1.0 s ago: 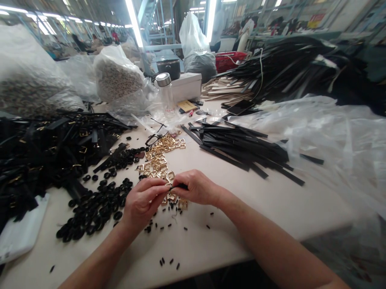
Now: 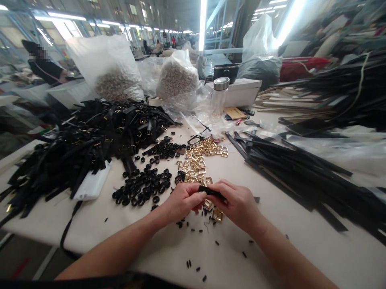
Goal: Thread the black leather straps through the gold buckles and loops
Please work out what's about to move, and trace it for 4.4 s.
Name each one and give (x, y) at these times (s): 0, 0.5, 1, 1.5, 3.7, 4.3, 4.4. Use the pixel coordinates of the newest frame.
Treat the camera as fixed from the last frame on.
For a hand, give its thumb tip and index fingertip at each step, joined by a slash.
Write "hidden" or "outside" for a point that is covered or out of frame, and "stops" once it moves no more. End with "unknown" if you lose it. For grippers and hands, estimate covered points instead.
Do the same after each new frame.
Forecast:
black leather strap: (217, 194) (226, 192) (227, 193) (224, 192) (211, 194) (217, 190) (221, 187)
black leather loop: hidden hidden (171, 176) (198, 183) hidden (205, 186) (210, 182)
left hand: (207, 194)/(202, 204) (171, 173)/(170, 174) (174, 175)/(173, 178) (199, 183)/(196, 178) (207, 189)/(209, 186) (204, 184)/(199, 180) (199, 180)/(195, 178)
right hand: (209, 194)/(208, 191) (217, 187)/(218, 193) (216, 187)/(217, 192) (214, 186)/(215, 189) (211, 195)/(208, 190) (211, 190)/(210, 185) (215, 185)/(214, 182)

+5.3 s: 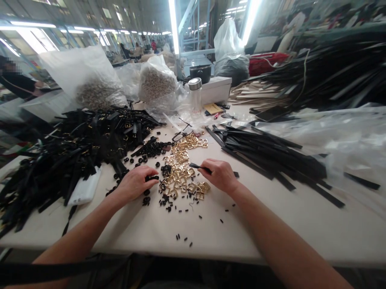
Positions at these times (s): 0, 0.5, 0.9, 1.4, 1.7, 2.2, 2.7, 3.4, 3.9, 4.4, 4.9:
gold buckle: hidden hidden (196, 176) (183, 166) (184, 165) (183, 166) (182, 168) (185, 168) (184, 170) (183, 168) (181, 167)
left hand: (157, 180)/(158, 178) (194, 196)/(201, 184) (194, 177)/(196, 176) (185, 168)/(183, 165) (183, 164)/(180, 162) (182, 164)/(180, 161) (184, 167)/(182, 162) (186, 168)/(183, 165) (186, 171)/(183, 170) (182, 167)/(179, 163) (182, 163)/(178, 160)
right hand: (200, 168)/(204, 172) (202, 165)/(205, 168) (203, 163)/(206, 166) (202, 164)/(205, 167) (197, 170)/(200, 173) (194, 174)/(198, 177) (193, 173)/(196, 176) (194, 172)/(197, 175) (194, 171)/(197, 175) (198, 168)/(200, 172) (196, 174)/(197, 176)

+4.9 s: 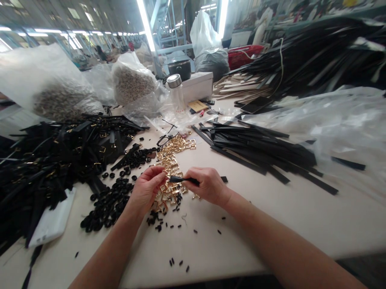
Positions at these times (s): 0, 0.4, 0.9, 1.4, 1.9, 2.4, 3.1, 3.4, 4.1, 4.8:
black leather strap: (193, 181) (195, 179) (192, 179) (184, 176) (184, 183) (185, 182) (196, 163) (197, 170) (205, 165) (203, 168)
gold buckle: (167, 177) (169, 176) (168, 180) (175, 182) hidden hidden hidden hidden hidden hidden
left hand: (166, 173)/(163, 169) (168, 176)/(167, 170) (166, 175)/(166, 173) (176, 179)/(174, 177) (179, 185)/(182, 198) (180, 182)/(179, 195) (160, 148)/(154, 145) (191, 167)/(186, 173) (190, 186)/(190, 184) (170, 169)/(167, 169)
right hand: (184, 182)/(186, 184) (185, 180)/(187, 182) (181, 182)/(183, 183) (177, 183)/(179, 186) (177, 193)/(183, 194) (180, 191)/(183, 192) (190, 167)/(196, 171) (186, 172)/(191, 171) (195, 162)/(196, 165) (192, 167)/(193, 168)

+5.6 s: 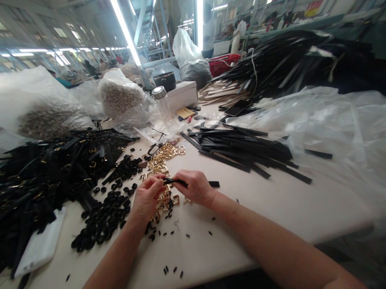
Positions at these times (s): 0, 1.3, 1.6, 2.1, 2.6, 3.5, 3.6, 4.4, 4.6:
black leather strap: (184, 183) (183, 184) (183, 185) (182, 183) (181, 182) (168, 186) (169, 185) stops
left hand: (162, 180)/(158, 187) (162, 180)/(159, 184) (166, 182)/(163, 183) (170, 183)/(167, 179) (169, 183)/(168, 180) (168, 185)/(164, 184) (169, 185)/(164, 184) (166, 182)/(163, 180) (169, 183)/(168, 180)
right hand: (173, 183)/(173, 185) (172, 185)/(171, 186) (171, 186)/(170, 187) (172, 184)/(172, 185) (173, 185)/(171, 186) (167, 190)/(173, 196) (167, 189)/(173, 196) (174, 187)/(176, 193) (174, 188)/(174, 192)

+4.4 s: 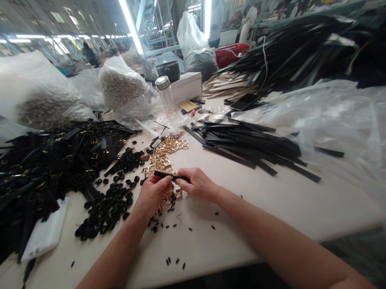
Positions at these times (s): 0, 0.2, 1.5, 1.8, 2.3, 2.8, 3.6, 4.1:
black leather strap: (174, 177) (174, 177) (182, 172) (183, 178) (186, 178) (176, 163) (155, 163) (170, 161)
left hand: (170, 176)/(167, 174) (173, 177)/(172, 174) (172, 179)/(175, 174) (176, 182)/(174, 172) (178, 185)/(176, 183) (175, 178)/(172, 177) (171, 177)/(171, 176) (140, 176)/(138, 175)
right hand: (178, 181)/(180, 187) (178, 182)/(178, 186) (177, 174)/(181, 178) (177, 180)/(180, 182) (181, 178)/(183, 180) (170, 180)/(170, 177) (172, 182)/(172, 185) (180, 172)/(182, 177)

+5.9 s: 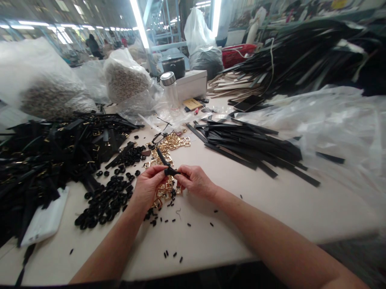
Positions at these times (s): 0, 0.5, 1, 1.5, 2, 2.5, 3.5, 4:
black leather strap: (165, 163) (166, 166) (166, 162) (168, 163) (156, 167) (158, 166) hidden hidden
black leather loop: (168, 172) (172, 171) (175, 169) (179, 168) (173, 172) (175, 171) hidden hidden
left hand: (169, 171)/(167, 169) (176, 175)/(176, 169) (176, 174)/(178, 169) (169, 167)/(169, 168) (174, 172)/(174, 170) (176, 172)/(176, 172) (25, 157)/(26, 163) (141, 161)/(137, 152)

